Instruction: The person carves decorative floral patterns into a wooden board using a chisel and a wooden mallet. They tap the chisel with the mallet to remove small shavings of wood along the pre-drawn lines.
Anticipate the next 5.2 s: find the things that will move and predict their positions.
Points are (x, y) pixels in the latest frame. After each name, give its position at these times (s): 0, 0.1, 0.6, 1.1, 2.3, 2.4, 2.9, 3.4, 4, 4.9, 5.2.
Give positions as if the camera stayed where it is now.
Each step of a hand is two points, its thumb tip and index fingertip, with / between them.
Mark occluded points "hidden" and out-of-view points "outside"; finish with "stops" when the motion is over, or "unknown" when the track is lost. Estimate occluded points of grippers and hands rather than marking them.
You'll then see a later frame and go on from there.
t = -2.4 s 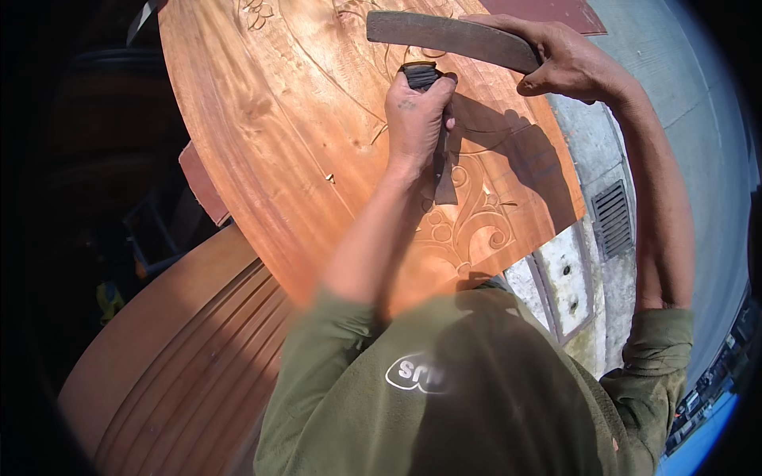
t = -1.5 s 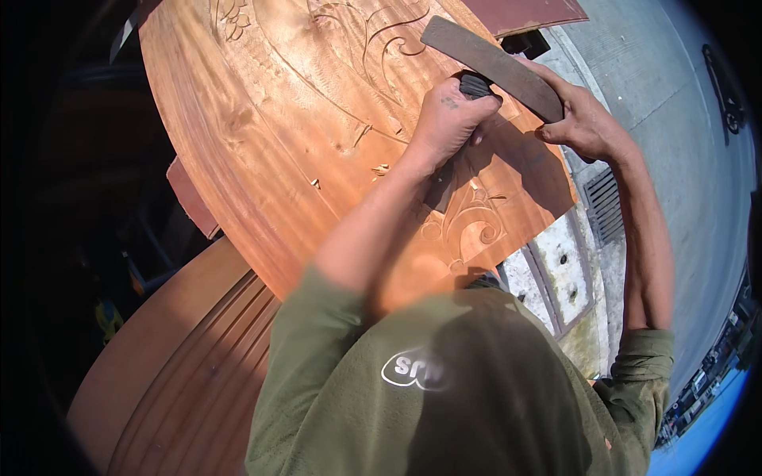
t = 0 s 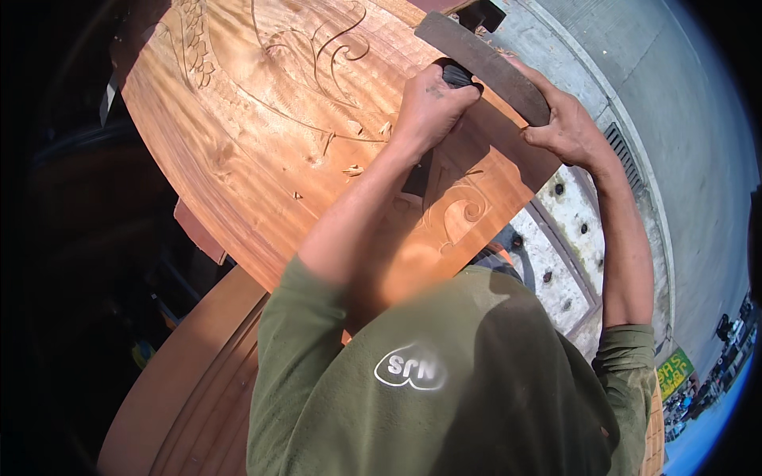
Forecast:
flat chisel with black-wrapped handle: (431, 140) (430, 141) (437, 147) (447, 147) (455, 162) (431, 155) (359, 218) (395, 188) (402, 205) (439, 229) (348, 236)
dark wooden block mallet: (488, 65) (491, 66) (608, 47) (508, 77) (584, 177) (590, 196) (581, 230) (580, 236) (606, 212) (593, 146) (592, 141)
left hand: (484, 88)/(469, 91) (483, 88)/(469, 91) (487, 90)/(473, 91) (503, 112)/(491, 108) (501, 188)/(496, 171) (449, 188)/(451, 164) (396, 216)/(401, 202) (402, 195)/(393, 164) (410, 217)/(415, 165) (458, 237)/(420, 204) (355, 191)/(333, 184)
right hand: (527, 116)/(525, 48) (530, 117)/(521, 49) (568, 68)/(593, 36) (546, 133)/(542, 68) (559, 210)/(582, 175) (565, 222)/(588, 193) (559, 250)/(584, 225) (557, 258)/(580, 237) (579, 240)/(601, 219) (579, 180)/(590, 151) (579, 176)/(589, 146)

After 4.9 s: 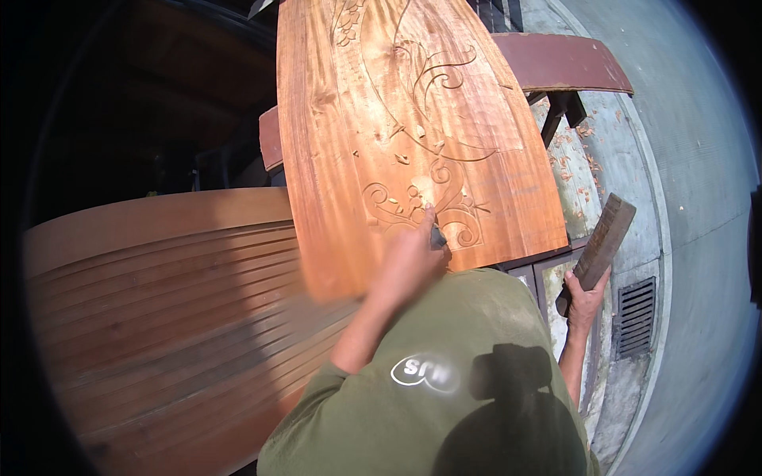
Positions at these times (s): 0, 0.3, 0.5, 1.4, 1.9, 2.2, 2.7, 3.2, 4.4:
flat chisel with black-wrapped handle: (433, 238) (365, 185) (379, 159) (446, 151) (399, 141) (372, 153) (376, 166) (380, 162) (434, 255)
dark wooden block mallet: (599, 250) (600, 244) (602, 241) (511, 118) (562, 133) (541, 116) (364, 53) (298, 83) (543, 332)
left hand: (443, 252)/(431, 213) (385, 156)/(378, 152) (341, 108)/(366, 111) (487, 118)/(481, 116) (434, 97)/(439, 103) (345, 121)/(349, 125) (348, 134)/(355, 142) (357, 126)/(360, 134) (441, 305)/(451, 300)
right hand: (571, 272)/(596, 254) (572, 268)/(596, 249) (573, 264)/(597, 247) (534, 174)/(535, 114) (546, 183)/(561, 134) (518, 166)/(546, 122) (327, 83)/(335, 15) (366, 99)/(316, 75) (499, 336)/(529, 331)

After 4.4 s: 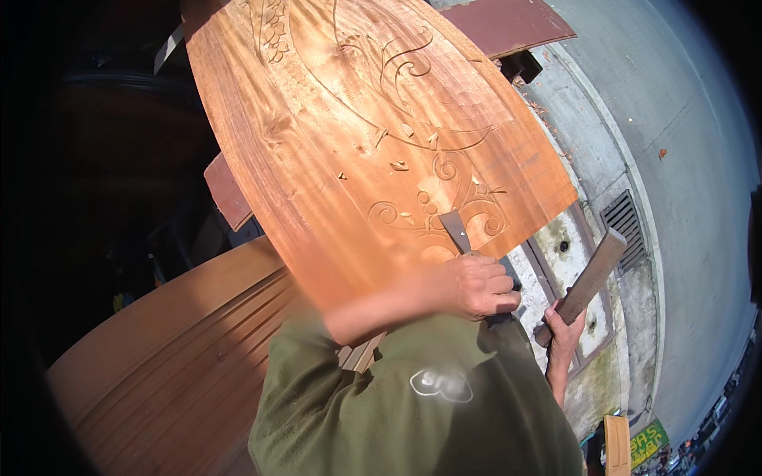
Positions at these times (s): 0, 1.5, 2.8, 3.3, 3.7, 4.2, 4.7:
flat chisel with black-wrapped handle: (472, 257) (440, 245) (444, 241) (444, 239) (450, 233) (441, 244) (440, 225)
dark wooden block mallet: (586, 286) (433, 387) (431, 350) (428, 336) (445, 292) (431, 339) (415, 299)
left hand: (498, 304)/(509, 295) (444, 284)/(451, 278) (441, 286)/(450, 281) (447, 283)/(455, 277) (456, 279)/(463, 272) (441, 290)/(444, 280) (436, 275)/(435, 264)
right hand: (551, 307)/(570, 289) (456, 348)/(479, 353) (459, 315)/(477, 313) (452, 324)/(475, 324) (456, 307)/(485, 303) (454, 333)/(482, 333) (447, 312)/(469, 307)

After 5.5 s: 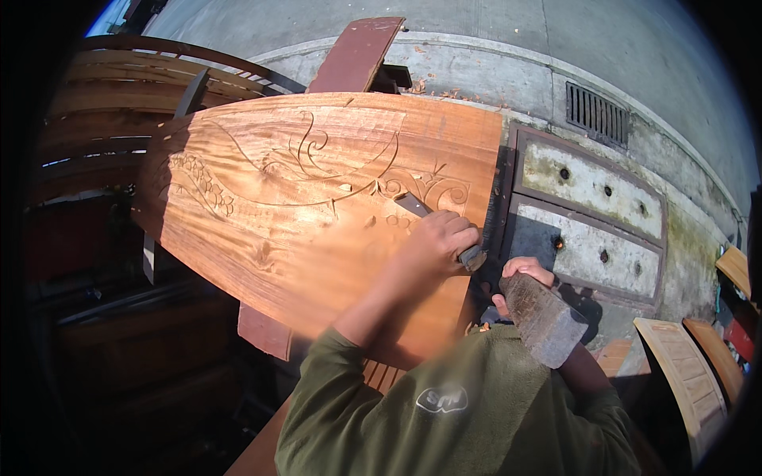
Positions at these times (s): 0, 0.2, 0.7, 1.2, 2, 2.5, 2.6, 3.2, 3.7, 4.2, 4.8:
flat chisel with black-wrapped handle: (438, 227) (433, 223) (438, 237) (435, 233) (436, 218) (439, 219) (440, 218) (440, 217) (437, 218) (443, 211) (393, 235)
dark wooden block mallet: (539, 317) (519, 267) (541, 259) (548, 301) (544, 296) (563, 275) (563, 272) (569, 277) (500, 250) (559, 253) (532, 243)
left hand: (473, 253)/(468, 242) (478, 252)/(476, 235) (477, 254)/(471, 250) (471, 261)/(464, 252) (481, 241)/(474, 232) (483, 240)/(475, 232) (485, 236)/(477, 229) (486, 233)/(477, 226) (485, 236)/(477, 227) (489, 230)/(482, 216) (434, 216)/(428, 209)
right hand: (486, 290)/(514, 263) (488, 281)/(508, 255) (511, 291)/(538, 258) (498, 309)/(524, 273) (489, 303)/(516, 264) (506, 298)/(530, 253) (504, 297)/(529, 253) (512, 299)/(531, 253) (485, 286)/(508, 251) (496, 276)/(512, 247) (515, 281)/(533, 254)

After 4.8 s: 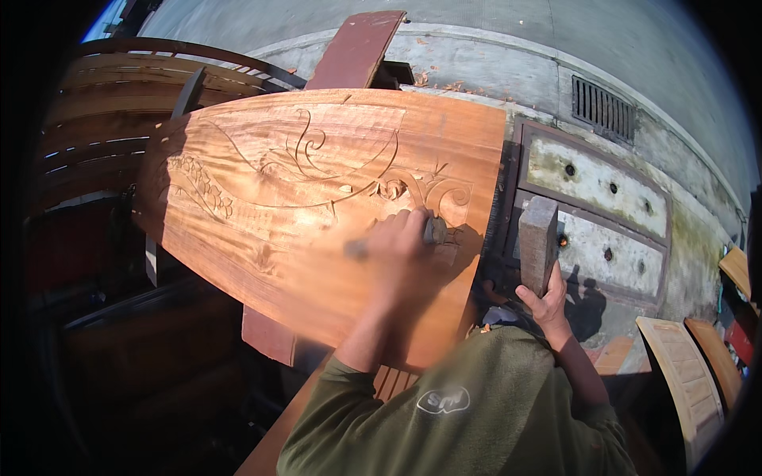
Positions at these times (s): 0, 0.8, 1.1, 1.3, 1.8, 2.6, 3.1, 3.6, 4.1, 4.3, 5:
flat chisel with black-wrapped handle: (393, 240) (358, 238) (379, 225) (398, 241) (436, 251) (394, 253) (376, 176) (414, 178) (410, 180) (405, 180) (404, 182)
dark wooden block mallet: (537, 248) (564, 247) (534, 222) (538, 201) (515, 128) (548, 131) (547, 125) (541, 80) (492, 22) (472, 17) (447, 99)
left hand: (435, 220)/(429, 214) (387, 210)/(373, 195) (410, 192)/(401, 186) (432, 222)/(424, 213) (485, 236)/(470, 218) (418, 246)/(372, 231) (397, 153)/(368, 154) (443, 139)/(427, 128) (429, 135)/(413, 126) (423, 137)/(406, 126) (413, 137)/(405, 130)
right hand: (518, 287)/(537, 258) (552, 275)/(555, 265) (522, 259)/(529, 240) (526, 239)/(530, 220) (513, 165)/(508, 147) (551, 168)/(546, 162) (548, 155)/(546, 149) (542, 116)/(544, 97) (491, 51)/(491, 41) (472, 50)/(471, 38) (479, 123)/(457, 87)

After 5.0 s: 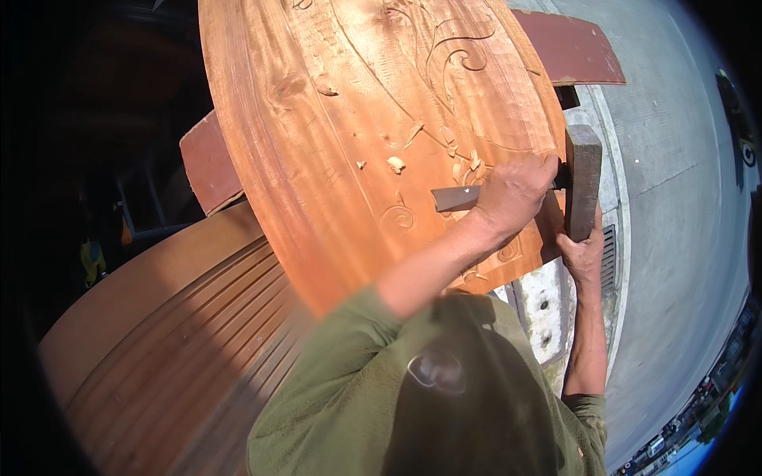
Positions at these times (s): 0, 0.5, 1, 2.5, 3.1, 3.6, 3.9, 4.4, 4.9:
flat chisel with black-wrapped handle: (492, 193) (488, 191) (490, 200) (473, 187) (496, 227) (497, 232) (490, 226) stops
dark wooden block mallet: (581, 184) (615, 186) (656, 192) (557, 158) (623, 195) (695, 290) (576, 229) (616, 246) (603, 261)
left hand: (541, 181)/(547, 172) (537, 173)/(542, 168) (538, 187)/(545, 179) (522, 168)/(530, 156) (560, 236)/(566, 229) (543, 230)/(555, 224) (540, 223)/(550, 214) (535, 230)/(544, 219) (536, 229)/(544, 218)
right hand: (573, 227)/(597, 191) (589, 214)/(609, 192) (626, 203)/(643, 195) (563, 209)/(583, 163) (590, 216)/(607, 202) (672, 279)/(689, 273) (563, 268)/(600, 236) (583, 265)/(606, 251) (571, 268)/(591, 257)

